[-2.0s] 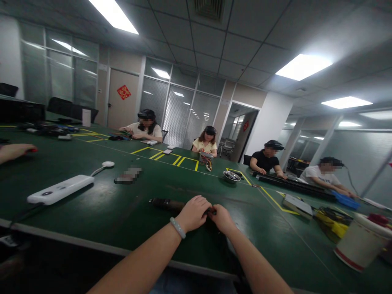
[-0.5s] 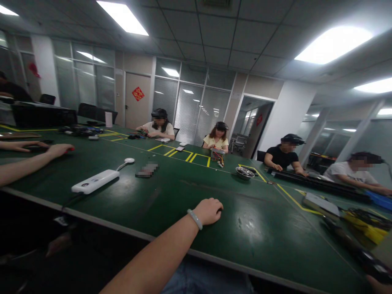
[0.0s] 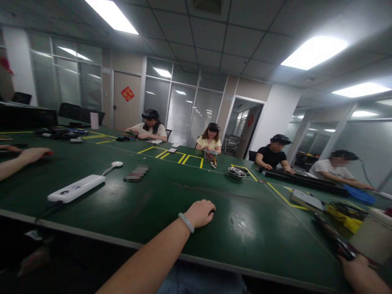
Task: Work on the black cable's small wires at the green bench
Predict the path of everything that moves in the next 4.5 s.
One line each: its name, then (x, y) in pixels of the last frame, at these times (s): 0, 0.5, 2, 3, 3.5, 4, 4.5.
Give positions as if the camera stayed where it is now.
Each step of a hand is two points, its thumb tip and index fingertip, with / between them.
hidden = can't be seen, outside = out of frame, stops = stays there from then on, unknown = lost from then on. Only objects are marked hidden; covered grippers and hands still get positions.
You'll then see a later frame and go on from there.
black electric screwdriver with cable: hidden (352, 265) (187, 204) stops
left hand: (214, 214)/(216, 211) (214, 214)/(216, 211) (211, 203)/(206, 200) (214, 217)/(214, 206) (210, 213)/(212, 206) (215, 213)/(214, 208) (214, 214)/(214, 211)

